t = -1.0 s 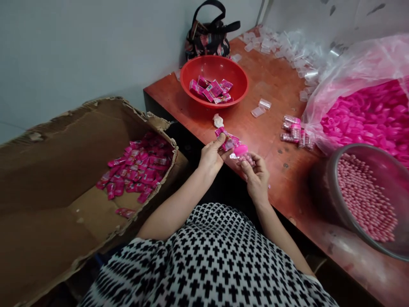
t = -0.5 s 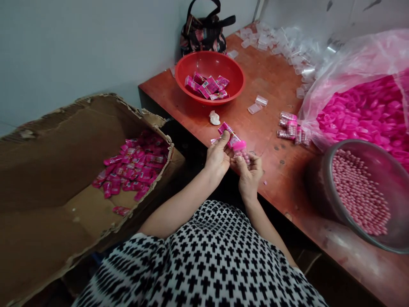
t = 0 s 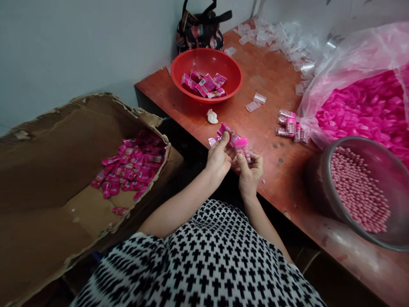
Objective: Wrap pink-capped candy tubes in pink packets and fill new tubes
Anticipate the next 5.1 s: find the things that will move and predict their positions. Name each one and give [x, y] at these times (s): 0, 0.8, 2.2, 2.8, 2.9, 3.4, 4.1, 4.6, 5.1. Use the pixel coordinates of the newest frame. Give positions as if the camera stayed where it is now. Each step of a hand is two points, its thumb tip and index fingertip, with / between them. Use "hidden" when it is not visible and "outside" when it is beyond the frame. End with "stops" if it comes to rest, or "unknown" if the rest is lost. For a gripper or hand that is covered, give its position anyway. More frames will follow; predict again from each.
pink printed packet: [229, 135] [237, 130] hidden hidden hidden hidden hidden hidden hidden
pink-capped candy tube: [290, 126] [290, 126] [290, 126] [290, 126] [290, 126] [287, 124] [240, 156] stops
pink printed packet: hidden hidden [228, 142] [234, 141] [235, 144] [227, 143] [227, 140] [234, 133] [237, 134]
left hand: [228, 129]/[230, 135] [246, 141]/[242, 146] [226, 141]/[228, 138] [238, 147]/[235, 149] [238, 148]/[235, 149] [224, 137]/[222, 139] [229, 135]/[228, 139] [241, 139]/[236, 142] [247, 144]/[240, 151]
right hand: [240, 155]/[246, 156] [241, 156]/[247, 157] [242, 143]/[242, 147] [236, 141]/[238, 134] [246, 135]/[246, 134] [286, 128]/[285, 132] [244, 161]/[240, 160] [243, 159]/[239, 159] [245, 157]/[240, 159]

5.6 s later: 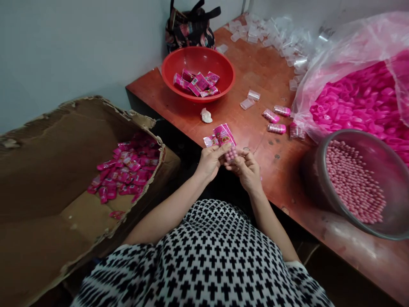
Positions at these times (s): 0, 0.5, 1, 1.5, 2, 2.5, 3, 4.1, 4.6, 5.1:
pink-capped candy tube: [229, 149] [168, 129] hidden hidden hidden hidden hidden hidden hidden hidden
pink printed packet: [224, 136] [165, 125] hidden hidden hidden hidden hidden hidden hidden hidden
pink-capped candy tube: [277, 129] [277, 129] [277, 129] [277, 129] [262, 139] [242, 154] [234, 158] [232, 149] [144, 129] hidden
pink printed packet: hidden [224, 143] [224, 142] [231, 142] [229, 146] [218, 139] [226, 140] [230, 132] [140, 126] hidden
left hand: [234, 146]/[232, 152] [173, 132]/[189, 133] [227, 146]/[227, 142] unknown
right hand: [237, 156]/[237, 152] [234, 151]/[236, 155] [239, 142]/[241, 148] [234, 138]/[238, 133] [272, 118]/[283, 123] [246, 150]/[249, 137] [234, 157]/[242, 152] [236, 157]/[241, 153] [241, 147]/[243, 150] [224, 147]/[225, 145]

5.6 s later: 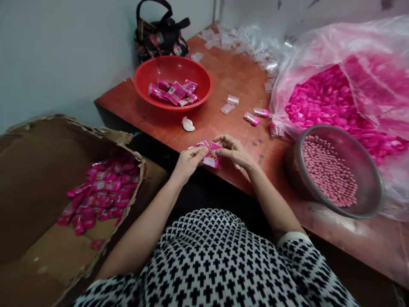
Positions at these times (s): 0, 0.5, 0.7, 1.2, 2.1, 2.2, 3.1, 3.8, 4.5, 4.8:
pink-capped candy tube: [251, 119] [246, 128] [244, 132] [238, 142] [219, 162] [218, 162] [219, 163] [224, 162] [84, 158] hidden
pink printed packet: [212, 154] [217, 153] [209, 151] [199, 146] [209, 142] [211, 143] [213, 146] [220, 151] [78, 154] hidden
left hand: [210, 151]/[210, 149] [220, 154]/[217, 156] [214, 149]/[210, 153] [199, 141]/[199, 145] [221, 152]/[219, 154] [221, 152]/[218, 158] [222, 157]/[219, 161] [228, 163]/[225, 166] [123, 158]/[150, 145] [195, 153]/[198, 144]
right hand: [216, 151]/[216, 142] [234, 124]/[237, 123] [243, 111]/[253, 114] [240, 144]/[244, 133] [221, 169]/[225, 159] [222, 168]/[224, 160] [223, 169]/[222, 160] [226, 168]/[229, 165] [213, 162]/[211, 162] [213, 157]/[205, 155]

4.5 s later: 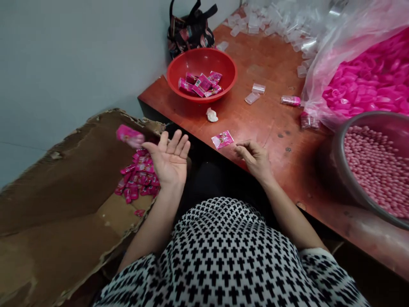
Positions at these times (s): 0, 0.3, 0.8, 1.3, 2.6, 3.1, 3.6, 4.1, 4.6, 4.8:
pink-capped candy tube: [291, 101] [291, 101] [291, 101] [291, 101] [291, 101] [276, 112] [258, 126] [233, 145] [241, 147] [241, 146]
pink printed packet: [224, 139] [223, 137] [225, 139] [228, 139] [224, 135] [212, 135] [201, 130] [214, 134] [224, 134] [227, 134]
left hand: [159, 140]/[179, 131] [217, 141]/[220, 133] [215, 116]/[212, 108] [229, 143]/[229, 137] [229, 139]/[230, 143] [215, 133]/[217, 140] [205, 126]/[207, 133] [215, 128]/[216, 132] [223, 129]/[224, 133] [227, 128]/[229, 132]
right hand: [234, 149]/[232, 150] [234, 146]/[227, 144] [238, 142]/[233, 139] [242, 145]/[237, 145] [228, 138]/[229, 132] [283, 90]/[294, 95] unknown

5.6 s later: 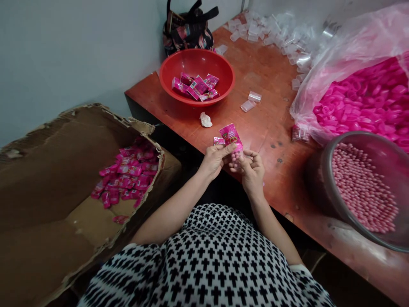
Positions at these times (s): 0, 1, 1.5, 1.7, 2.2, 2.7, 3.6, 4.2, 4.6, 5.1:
pink-capped candy tube: [236, 153] [230, 155] [113, 158] hidden hidden hidden hidden hidden hidden hidden
pink printed packet: [230, 136] [227, 146] [114, 154] hidden hidden hidden hidden hidden hidden hidden
pink-capped candy tube: hidden hidden hidden hidden hidden hidden [296, 130] [230, 164] [230, 162] [234, 160]
pink printed packet: hidden hidden [219, 149] [222, 148] [222, 147] [225, 147] [223, 145] [216, 145] [220, 144] [231, 140]
left hand: [238, 145]/[235, 152] [236, 157]/[235, 159] [177, 137]/[181, 131] [223, 150]/[221, 140] [222, 146]/[223, 142] [222, 145]/[223, 140] [222, 142]/[217, 148] [215, 139]/[216, 143] [225, 139]/[225, 145] [236, 149]/[235, 153]

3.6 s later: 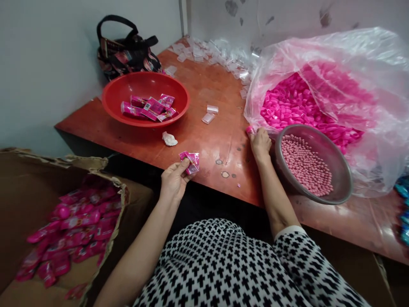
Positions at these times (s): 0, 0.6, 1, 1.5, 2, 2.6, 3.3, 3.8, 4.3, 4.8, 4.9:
pink-capped candy tube: [252, 132] [202, 178] [201, 176] [205, 173] [202, 168] [191, 173] hidden hidden hidden hidden hidden
pink printed packet: [190, 162] [184, 163] [187, 162] [196, 156] [198, 158] [184, 167] hidden hidden hidden hidden hidden
left hand: [190, 158]/[186, 165] [182, 157]/[184, 161] [190, 156]/[193, 161] [203, 163]/[204, 166] [208, 166]/[207, 169] [195, 176]/[197, 179] [192, 166]/[193, 161] [193, 163]/[194, 159] [191, 163]/[191, 160] [194, 162]/[192, 167] [191, 161]/[189, 167]
right hand: [251, 134]/[256, 133] [203, 185]/[208, 182] [203, 181]/[207, 180] [208, 178]/[210, 177] [206, 175]/[209, 174] [196, 176]/[202, 172] [203, 168]/[206, 170] [204, 165]/[205, 166] [196, 160]/[200, 151] [242, 137]/[246, 137] [242, 139]/[244, 141]

